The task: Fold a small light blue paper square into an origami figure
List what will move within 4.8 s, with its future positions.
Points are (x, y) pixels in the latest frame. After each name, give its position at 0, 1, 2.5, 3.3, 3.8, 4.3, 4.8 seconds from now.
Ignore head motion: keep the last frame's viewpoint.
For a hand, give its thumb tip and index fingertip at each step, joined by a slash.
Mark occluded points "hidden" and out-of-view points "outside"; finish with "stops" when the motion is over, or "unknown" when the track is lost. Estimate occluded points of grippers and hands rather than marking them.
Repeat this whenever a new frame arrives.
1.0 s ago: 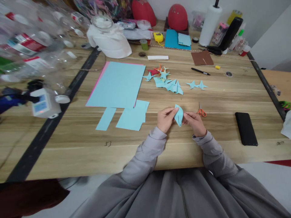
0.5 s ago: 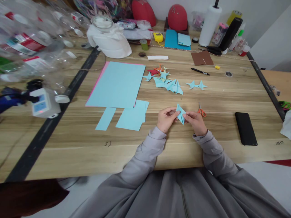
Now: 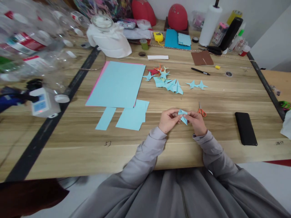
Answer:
left hand: (186, 116)/(183, 112) (179, 108)/(179, 111) (171, 106)/(170, 105) (185, 115)/(181, 117) (180, 108)/(181, 112) (175, 105)/(180, 112) (185, 116)/(181, 113)
right hand: (182, 114)/(186, 119) (177, 120)/(183, 121) (180, 119)/(185, 120) (178, 120)/(181, 122) (176, 122)/(181, 123) (176, 122)/(182, 123) (178, 121)/(178, 123)

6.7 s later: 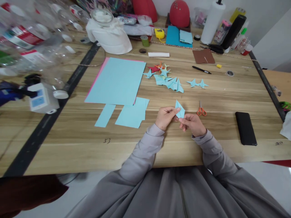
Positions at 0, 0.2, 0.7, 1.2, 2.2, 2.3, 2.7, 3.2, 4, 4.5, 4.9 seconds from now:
light blue folded origami paper: (180, 110) (180, 110) (180, 110) (176, 114) (179, 113) (180, 114) (177, 113) (178, 114) (176, 115) (182, 110) (184, 110)
right hand: (178, 119)/(180, 122) (179, 118)/(180, 121) (178, 118)/(181, 122) (174, 124)/(180, 125) (176, 121)/(180, 124) (176, 121)/(180, 123) (177, 121)/(178, 122) (177, 119)/(179, 123) (176, 119)/(179, 126) (180, 115)/(181, 119) (181, 115)/(181, 118)

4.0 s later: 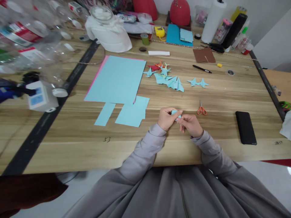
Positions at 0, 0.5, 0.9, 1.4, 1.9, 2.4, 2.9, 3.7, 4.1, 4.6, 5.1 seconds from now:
light blue folded origami paper: (176, 114) (183, 109) (184, 109) (183, 109) (181, 109) (182, 110) (181, 111) (182, 115) stops
left hand: (185, 111)/(180, 116) (183, 108)/(178, 115) (185, 108)/(178, 115) (183, 104)/(177, 113) (183, 108)/(176, 115) (181, 106)/(179, 117) (185, 111)/(180, 113) (185, 113)/(185, 112) (186, 114)/(185, 113) (185, 110)/(183, 111) (184, 111)/(183, 114)
right hand: (176, 118)/(179, 125) (180, 114)/(181, 118) (181, 114)/(181, 117) (183, 109)/(179, 114) (179, 113)/(179, 117) (180, 115)/(179, 119) (182, 115)/(182, 119) (184, 113)/(185, 114) (185, 112)/(186, 115) (187, 110)/(187, 111) (185, 112)/(186, 113)

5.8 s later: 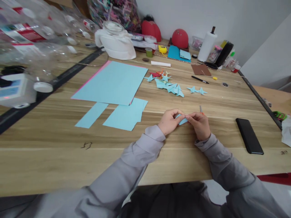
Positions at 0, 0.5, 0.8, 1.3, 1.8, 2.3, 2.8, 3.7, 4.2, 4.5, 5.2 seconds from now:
light blue folded origami paper: (182, 119) (183, 120) (183, 118) (183, 113) (183, 115) (184, 112) (182, 112) (184, 111) (184, 111) (183, 114) (187, 114)
left hand: (187, 116)/(184, 119) (188, 116)/(180, 119) (187, 113)/(179, 117) (188, 116)/(182, 111) (191, 119)/(184, 118) (189, 117)/(182, 116) (182, 109)/(177, 107) (185, 117)/(185, 108) (186, 114)/(184, 108) (185, 110)/(183, 112) (189, 117)/(184, 114)
right hand: (185, 116)/(186, 119) (185, 115)/(189, 120) (188, 113)/(189, 118) (190, 113)/(190, 115) (186, 116)/(189, 117) (191, 112)/(190, 116) (182, 118)/(185, 123) (186, 116)/(186, 122) (187, 114)/(186, 121) (183, 118)/(185, 120) (188, 113)/(190, 116)

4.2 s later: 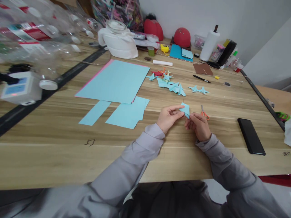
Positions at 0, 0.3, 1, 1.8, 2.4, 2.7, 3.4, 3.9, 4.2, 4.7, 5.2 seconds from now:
light blue folded origami paper: (186, 110) (184, 113) (188, 113) (191, 111) (187, 115) (189, 114) (189, 115) (189, 115) (188, 116) (186, 113) (186, 116)
left hand: (187, 113)/(186, 107) (186, 109)/(185, 111) (190, 116)/(186, 113) (189, 118)/(186, 115) (190, 116)/(184, 114) (188, 115)/(188, 110) (189, 120)/(189, 112) (189, 121)/(190, 112) (189, 120)/(190, 113) (189, 116)/(185, 113) (190, 117)/(183, 113)
right hand: (189, 113)/(187, 120) (185, 117)/(187, 120) (190, 112)/(192, 115) (189, 113)/(188, 117) (186, 115)/(187, 120) (191, 111)/(191, 119) (191, 111)/(192, 118) (191, 111)/(192, 119) (190, 112)/(189, 120) (189, 115)/(190, 113) (188, 114)/(189, 113)

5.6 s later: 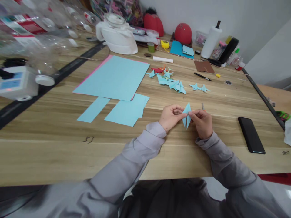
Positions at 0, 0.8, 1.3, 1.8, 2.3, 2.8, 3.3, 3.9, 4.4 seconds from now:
light blue folded origami paper: (187, 115) (183, 120) (183, 114) (184, 111) (184, 111) (181, 110) (185, 112) stops
left hand: (191, 116)/(184, 112) (187, 108)/(182, 110) (188, 110)/(183, 111) (186, 108)/(181, 95) (186, 109)/(184, 103) (184, 109)/(180, 101) (187, 112)/(184, 104) (188, 112)/(185, 104) (191, 114)/(187, 107)
right hand: (188, 112)/(189, 115) (181, 117)/(184, 119) (185, 115)/(187, 121) (188, 112)/(189, 111) (187, 114)/(187, 108) (190, 113)/(186, 112) (191, 114)/(185, 112) (188, 114)/(187, 115) (190, 112)/(192, 113)

